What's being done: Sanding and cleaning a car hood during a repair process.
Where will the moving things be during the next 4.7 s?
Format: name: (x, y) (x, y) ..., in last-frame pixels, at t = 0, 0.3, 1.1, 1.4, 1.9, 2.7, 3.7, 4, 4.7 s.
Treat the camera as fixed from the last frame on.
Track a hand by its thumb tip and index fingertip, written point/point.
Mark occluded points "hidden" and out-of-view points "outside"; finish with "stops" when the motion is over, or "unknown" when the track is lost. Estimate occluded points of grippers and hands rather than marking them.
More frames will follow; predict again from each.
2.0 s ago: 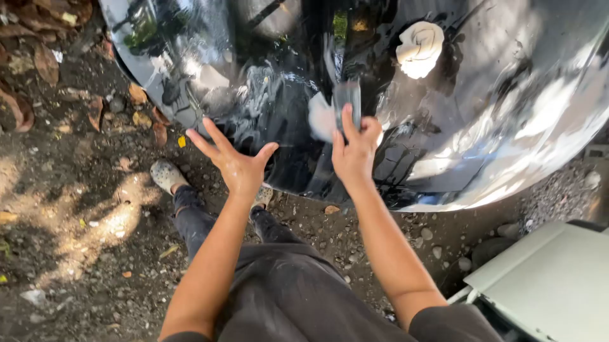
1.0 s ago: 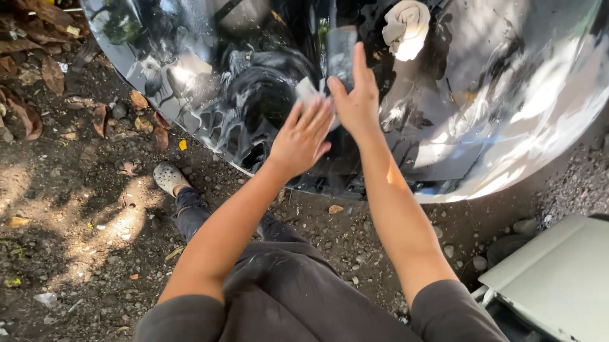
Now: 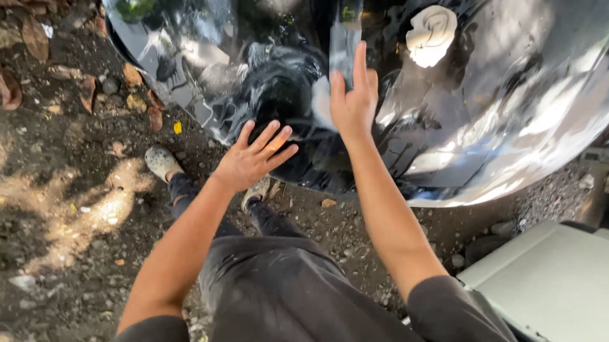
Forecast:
dark gray sanding block: (344, 55) (342, 55) (349, 103) (350, 98) (357, 41) (393, 123) (337, 124) (313, 104) (332, 110)
crumpled beige cloth: (431, 36) (431, 36) (431, 36) (431, 36) (431, 36) (431, 36) hidden hidden (363, 10)
left hand: (267, 163)/(296, 150) (262, 159)/(294, 145) (265, 163)/(296, 146) (265, 161)/(296, 145) (262, 170)/(295, 151) (346, 138)/(346, 84) (384, 80)/(432, 44) (343, 100)/(351, 93) (333, 13)/(356, 7)
right hand: (338, 81)/(366, 50) (334, 84)/(361, 53) (338, 106)/(366, 79) (344, 105)/(370, 77) (348, 68)/(374, 35) (379, 133)/(403, 113) (322, 125)/(347, 118) (296, 99)/(322, 95) (316, 104)/(342, 112)

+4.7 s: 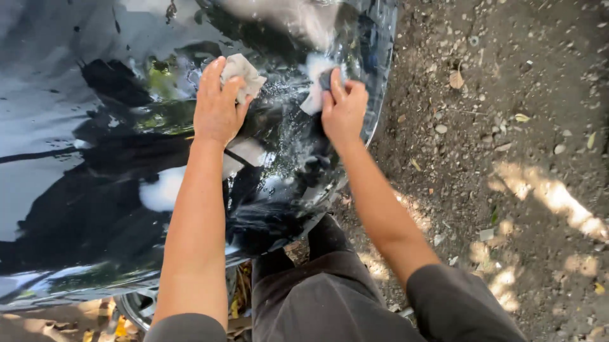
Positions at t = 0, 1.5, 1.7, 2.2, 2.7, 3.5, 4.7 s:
dark gray sanding block: (329, 82) (301, 114) (325, 92) (334, 77) (322, 122) (302, 126) (321, 109)
right hand: (325, 97)/(331, 74) (312, 115)/(312, 91) (319, 100)/(324, 77) (327, 103)/(333, 80) (311, 135)/(318, 110) (320, 125)/(327, 103) (317, 125)/(317, 100)

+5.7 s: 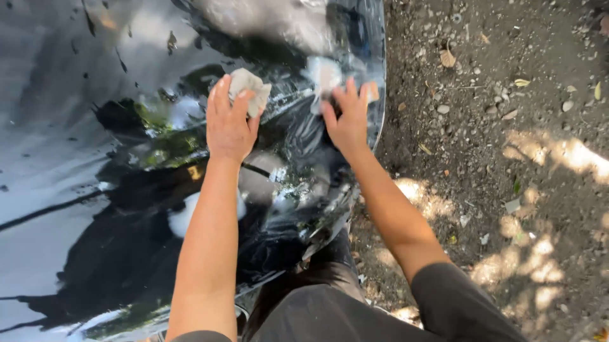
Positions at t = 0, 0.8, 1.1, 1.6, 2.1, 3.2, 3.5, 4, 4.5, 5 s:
dark gray sanding block: (341, 98) (325, 118) (321, 120) (328, 107) (333, 79) (331, 88) (333, 92) (340, 78) (318, 111) (335, 82)
right hand: (318, 119)/(323, 108) (300, 145)/(308, 126) (294, 142)/(304, 123) (330, 114)/(331, 90) (332, 95)/(334, 69) (321, 108)/(330, 87) (328, 101)/(342, 79) (335, 105)/(336, 84) (323, 127)/(319, 103) (339, 88)/(346, 67)

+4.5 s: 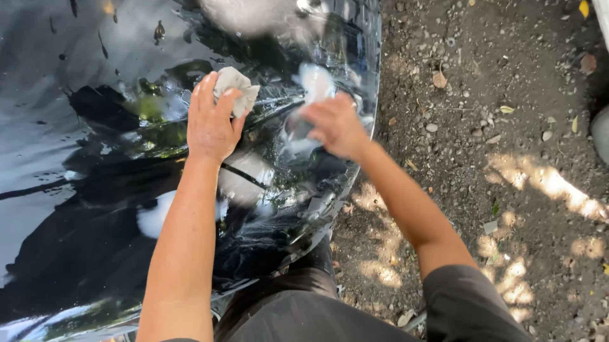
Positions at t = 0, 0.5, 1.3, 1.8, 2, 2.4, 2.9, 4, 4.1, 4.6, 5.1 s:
dark gray sanding block: (304, 122) (324, 94) (343, 51) (356, 39) (355, 42) (355, 43) (338, 60) (295, 86) (291, 88) (292, 87) (307, 59)
left hand: (243, 112)/(236, 91) (243, 114)/(236, 95) (256, 108)/(211, 67) (362, 111)/(323, 84) (361, 91)/(331, 55) (331, 121)/(285, 107) (348, 125)/(316, 100) (336, 116)/(281, 129) (338, 117)/(283, 128) (336, 112)/(284, 121) (347, 76)/(315, 77)
right hand: (308, 137)/(305, 113) (327, 100)/(336, 80) (338, 75)/(341, 56) (356, 51)/(361, 25) (354, 53)/(359, 29) (355, 56)/(359, 31) (337, 75)/(333, 44) (300, 92)/(279, 76) (289, 95)/(266, 79) (297, 92)/(274, 76) (299, 63)/(273, 47)

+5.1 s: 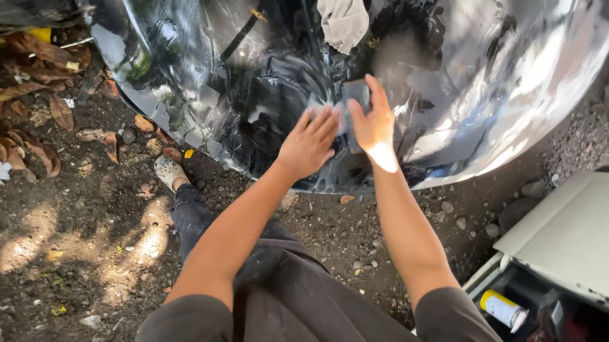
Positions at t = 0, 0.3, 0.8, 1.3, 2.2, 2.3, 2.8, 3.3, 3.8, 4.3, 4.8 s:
dark gray sanding block: (356, 109) (337, 88) (333, 89) (342, 118) (362, 82) (368, 100) (355, 112) (336, 96) (345, 121) (336, 92) (339, 102)
left hand: (332, 155)/(335, 121) (318, 173)/(322, 130) (316, 163)/(303, 107) (317, 164)/(303, 108) (327, 150)/(311, 101) (334, 141)/(315, 86) (341, 180)/(334, 136) (312, 181)/(334, 163) (312, 184)/(336, 161) (313, 179)/(333, 158) (317, 195)/(332, 160)
right hand: (353, 102)/(370, 76) (331, 88)/(347, 62) (327, 87)/(343, 64) (337, 109)/(352, 88) (358, 63)/(372, 35) (363, 87)/(376, 61) (352, 103)/(367, 78) (333, 91)/(344, 65) (338, 110)/(352, 87) (335, 88)/(349, 62) (333, 94)/(346, 68)

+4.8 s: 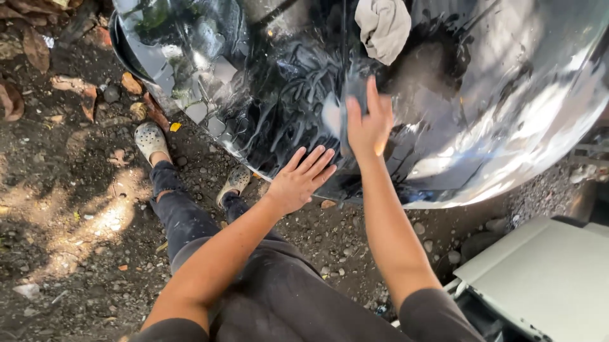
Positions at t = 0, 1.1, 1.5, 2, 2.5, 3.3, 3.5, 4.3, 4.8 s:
dark gray sanding block: (355, 106) (359, 151) (359, 153) (353, 116) (361, 112) (360, 82) (363, 92) (364, 102) (398, 188)
left hand: (310, 197)/(333, 164) (336, 157)/(345, 104) (325, 174)/(338, 128) (299, 180)/(325, 164) (298, 179)/(326, 162) (298, 178)/(325, 161) (300, 179)/(328, 163) (324, 186)/(328, 139) (359, 182)/(357, 135)
right hand: (350, 96)/(371, 73) (351, 161)/(366, 143) (352, 159)/(367, 141) (346, 131)/(354, 114) (349, 124)/(362, 102) (348, 101)/(359, 74) (355, 110)/(363, 86) (357, 116)/(376, 90) (395, 189)/(408, 172)

